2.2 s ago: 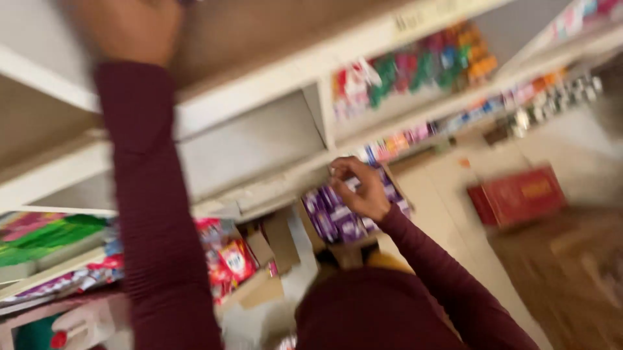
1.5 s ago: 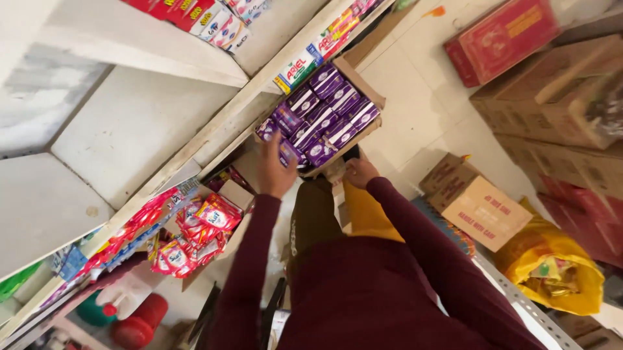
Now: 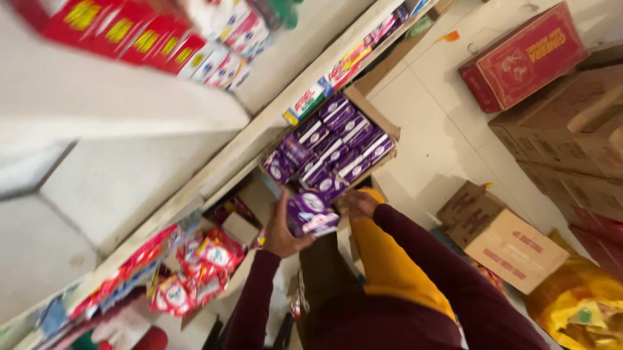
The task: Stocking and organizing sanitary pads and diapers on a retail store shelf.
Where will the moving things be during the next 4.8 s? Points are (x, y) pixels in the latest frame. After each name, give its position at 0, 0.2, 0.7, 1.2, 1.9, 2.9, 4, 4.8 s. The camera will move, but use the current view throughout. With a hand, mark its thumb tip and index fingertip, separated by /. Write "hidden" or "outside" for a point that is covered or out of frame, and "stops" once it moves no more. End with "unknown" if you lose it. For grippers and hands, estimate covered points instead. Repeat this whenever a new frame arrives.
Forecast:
purple Sisters sanitary pad pack: (311, 214) (340, 228) (287, 226) (225, 207) hidden outside hidden hidden
left hand: (313, 236)/(285, 189) (343, 266)/(318, 220) (244, 232)/(243, 214) (242, 286)/(181, 221) unknown
right hand: (344, 196)/(340, 197) (351, 199)/(336, 207) (303, 187)/(279, 182) (250, 168)/(229, 168) unknown

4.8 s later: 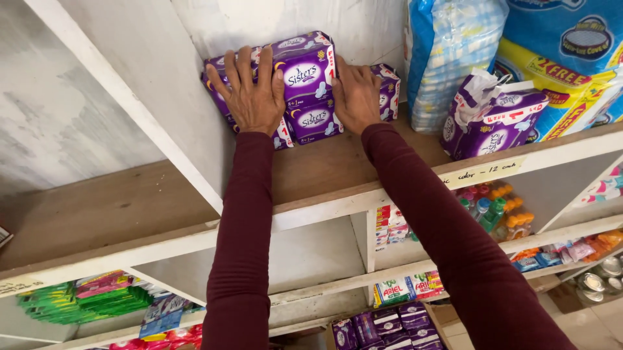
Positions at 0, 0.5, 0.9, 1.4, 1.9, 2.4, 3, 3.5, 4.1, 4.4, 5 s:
purple Sisters sanitary pad pack: (304, 70) (331, 228) stops
purple Sisters sanitary pad pack: hidden hidden hidden (366, 345) (366, 345) (366, 345) (366, 345) (373, 341) (376, 344) (374, 339) (384, 316)
left hand: (278, 69)/(265, 47) (261, 72)/(241, 46) (408, 308)/(404, 288) outside outside outside (372, 336)/(370, 342) (375, 339)/(374, 339) (381, 343)/(378, 348) (378, 345)/(376, 341) (381, 342)/(381, 337)
right hand: (335, 81)/(338, 54) (372, 84)/(386, 46) (395, 305)/(395, 287) outside outside outside outside (394, 349)/(401, 329) (396, 337)/(398, 343) (393, 334)/(393, 341) (403, 332)/(398, 337)

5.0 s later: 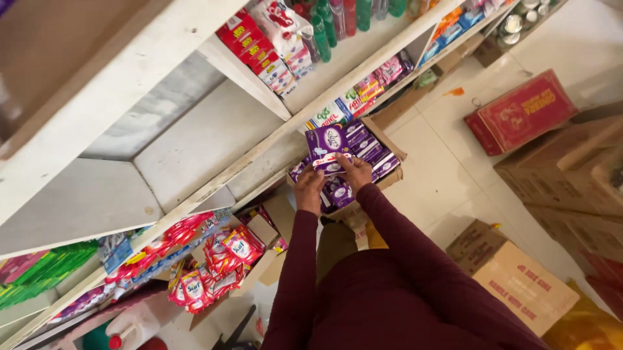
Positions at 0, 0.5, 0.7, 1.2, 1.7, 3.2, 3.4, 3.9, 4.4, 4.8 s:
purple Sisters sanitary pad pack: (328, 149) (319, 125) (313, 120) (292, 138) (302, 143) (295, 139) (306, 148) (298, 165) (291, 126) (290, 126)
left hand: (320, 172)/(319, 168) (306, 164)/(306, 171) (296, 163)/(299, 161) (282, 172)/(249, 143) (278, 174)/(255, 146) (315, 203)/(263, 193) (308, 270)/(226, 186) (214, 187)/(249, 142) (248, 213)/(236, 132) (248, 211)/(232, 138)
right hand: (339, 154)/(336, 160) (333, 146)/(331, 152) (327, 141)/(325, 141) (308, 155)/(319, 142) (320, 137)/(311, 128) (313, 154)/(285, 144) (302, 172)/(278, 138) (295, 243)/(283, 139) (264, 205)/(318, 105) (262, 196)/(318, 105)

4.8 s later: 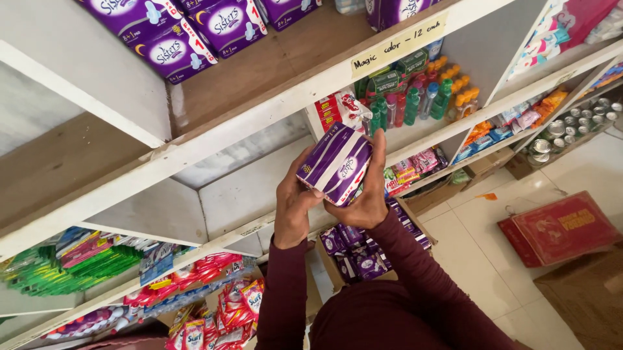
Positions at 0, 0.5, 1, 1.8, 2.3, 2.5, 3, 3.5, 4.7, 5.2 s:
purple Sisters sanitary pad pack: (337, 164) (306, 178) (283, 194) (303, 183) (314, 159) (300, 162) (301, 186) (296, 191) outside outside
left hand: (318, 193)/(314, 146) (319, 185)/(306, 146) (298, 186)/(304, 172) (282, 175)/(286, 160) (333, 200)/(278, 150) (323, 184)/(269, 142) (291, 168)/(290, 148) (297, 185)/(277, 140) outside outside
right hand: (321, 195)/(380, 132) (325, 199)/(357, 133) (342, 176)/(342, 154) (344, 147)/(332, 139) (357, 141)/(338, 137) (357, 146)/(335, 140) (347, 163)/(330, 145) (356, 159)/(354, 127) outside (295, 15)/outside

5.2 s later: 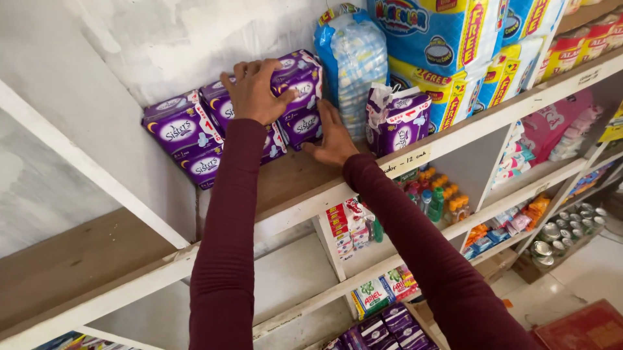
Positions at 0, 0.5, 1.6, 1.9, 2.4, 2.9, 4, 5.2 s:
purple Sisters sanitary pad pack: (296, 82) (292, 81) (282, 85) stops
purple Sisters sanitary pad pack: outside outside outside outside outside outside (359, 349) (319, 299)
left hand: (293, 96)/(278, 68) (305, 107)/(294, 63) (313, 187)/(294, 166) (326, 263)/(312, 241) outside outside outside (293, 304)/(299, 265)
right hand: (305, 145)/(321, 96) (306, 154)/(313, 106) (314, 139)/(306, 119) (315, 142)/(308, 131) outside outside (367, 336)/(375, 346) (338, 342)/(325, 263)

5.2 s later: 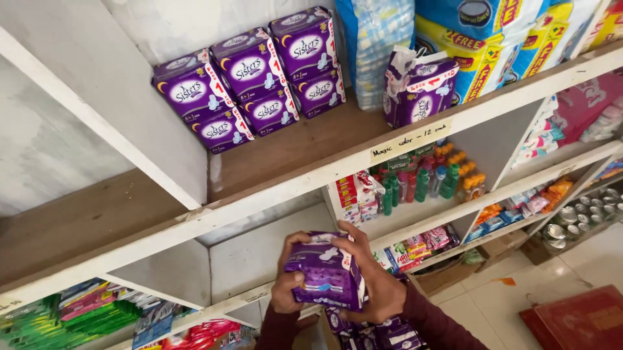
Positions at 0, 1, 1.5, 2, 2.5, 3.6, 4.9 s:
purple Sisters sanitary pad pack: (326, 272) (309, 221) (291, 191) (275, 131) (189, 36) (155, 33) (161, 38)
left hand: (300, 276)/(309, 238) (293, 219)/(290, 199) (243, 198)/(267, 173) (264, 135)/(232, 108) (178, 51)/(166, 24) (193, 70)/(159, 43) (252, 145)/(249, 142)
right hand: (342, 315)/(335, 238) (331, 223)/(329, 181) (339, 170)/(332, 137) (295, 137)/(313, 99) (223, 58)/(235, 16) (214, 66)/(192, 7) (276, 173)/(264, 140)

